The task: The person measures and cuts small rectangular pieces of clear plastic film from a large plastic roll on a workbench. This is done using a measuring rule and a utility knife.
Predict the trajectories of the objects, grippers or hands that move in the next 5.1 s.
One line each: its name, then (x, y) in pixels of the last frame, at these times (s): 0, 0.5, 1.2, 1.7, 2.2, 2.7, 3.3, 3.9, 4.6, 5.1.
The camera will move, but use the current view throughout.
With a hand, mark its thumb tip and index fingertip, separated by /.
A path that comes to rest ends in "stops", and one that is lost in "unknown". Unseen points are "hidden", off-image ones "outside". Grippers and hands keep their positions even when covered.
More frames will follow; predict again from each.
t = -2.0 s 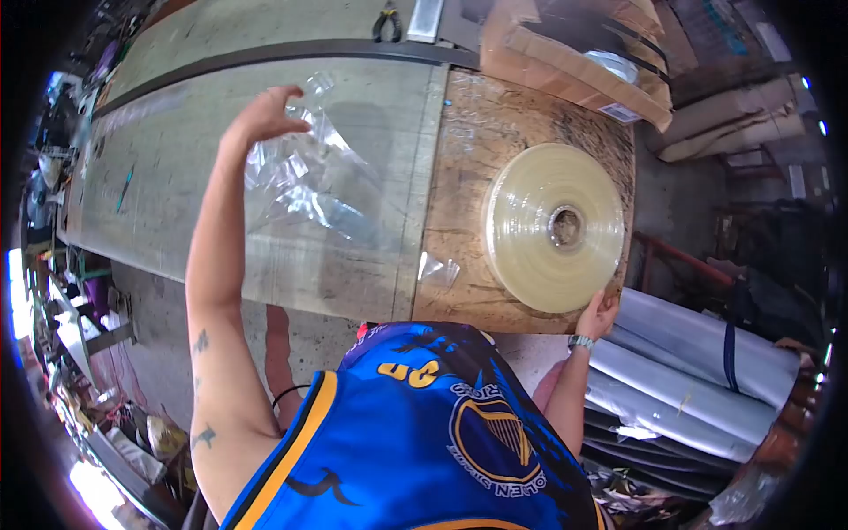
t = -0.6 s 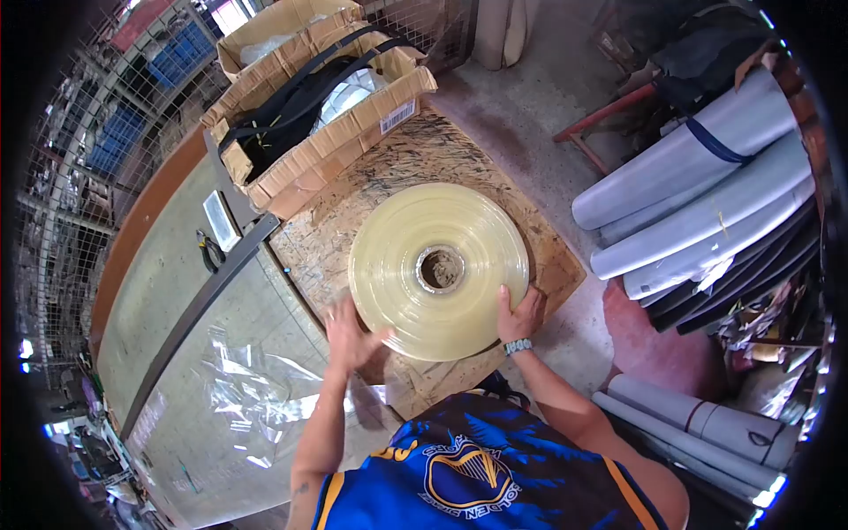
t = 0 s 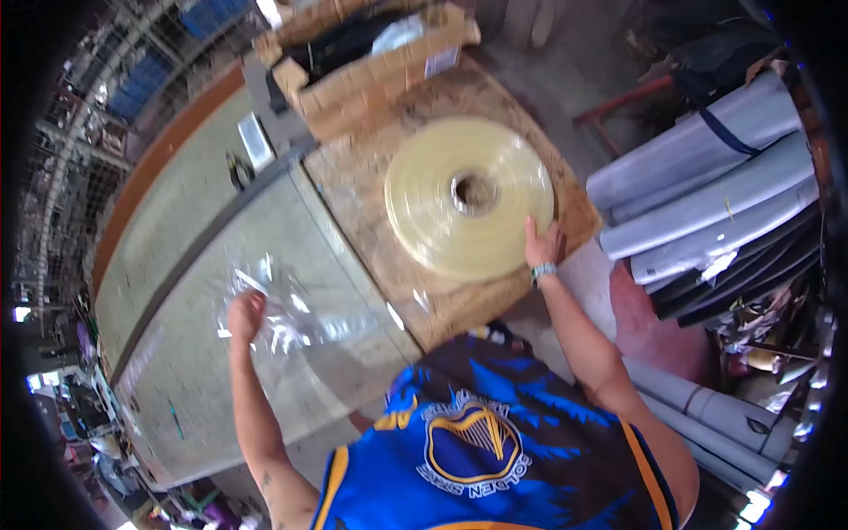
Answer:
crumpled strip of clear plastic film: (278, 313) (264, 320) (264, 320) (264, 320) (264, 320) (267, 319) (273, 316) (263, 305) stops
left hand: (257, 301)/(259, 298) (418, 326)/(411, 295) (376, 258)/(357, 241) (427, 170)/(392, 154) (482, 139)/(467, 122) (387, 281)/(378, 266) (244, 287)/(243, 282) (419, 194)/(379, 189) (479, 136)/(467, 116) (417, 252)/(399, 234)
right hand: (527, 218)/(547, 222) (523, 230)/(541, 226) (541, 170)/(552, 156) (504, 141)/(507, 127) (532, 218)/(545, 211) (529, 218)/(546, 213) (521, 250)/(534, 240) (493, 135)/(505, 120) (523, 233)/(543, 224) (523, 236)/(543, 232)

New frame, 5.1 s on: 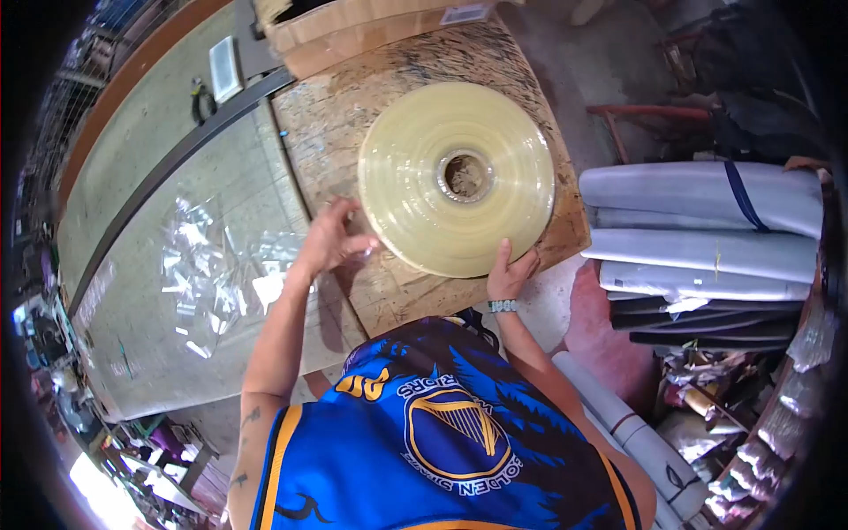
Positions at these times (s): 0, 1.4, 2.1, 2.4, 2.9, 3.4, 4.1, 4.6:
large roll of clear plastic film: (462, 176) (463, 179) (463, 167) (462, 172) (450, 191) (450, 191) (450, 191) (463, 177)
crumpled strip of clear plastic film: (212, 268) (212, 268) (212, 268) (212, 268) (202, 277) (230, 266) (223, 272) (214, 271)
left hand: (378, 241)/(362, 211) (404, 177)/(351, 162) (475, 122)/(479, 77) (444, 131)/(421, 88) (298, 228)/(300, 219) (202, 247)/(201, 234) (186, 254)/(182, 246) (398, 174)/(354, 172)
right hand: (503, 242)/(526, 241) (507, 124)/(527, 108) (511, 236)/(527, 234) (505, 240)/(525, 240) (502, 240)/(516, 238) (351, 495)/(318, 492) (561, 362)/(550, 298) (507, 132)/(523, 103)

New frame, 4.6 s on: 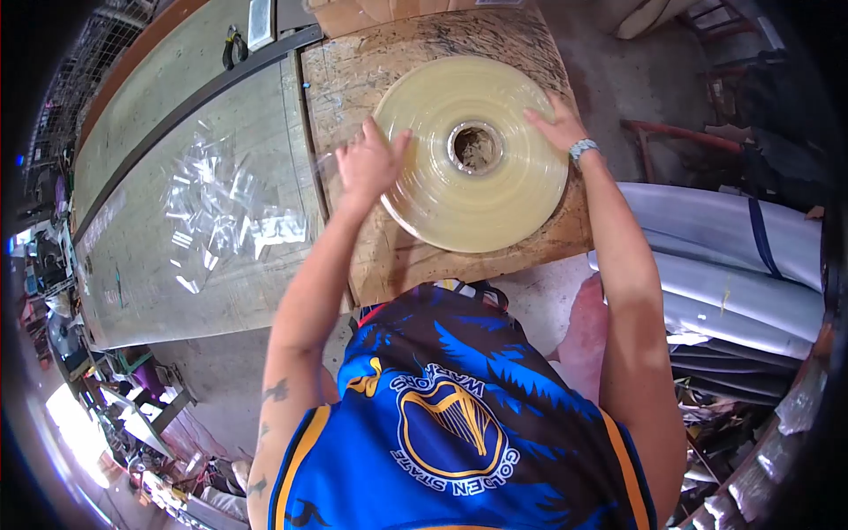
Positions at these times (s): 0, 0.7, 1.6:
left hand: (407, 135)/(366, 129) (488, 93)/(474, 64) (206, 176)/(209, 175)
right hand: (525, 112)/(546, 90) (507, 215)/(536, 213) (506, 213)/(534, 211)

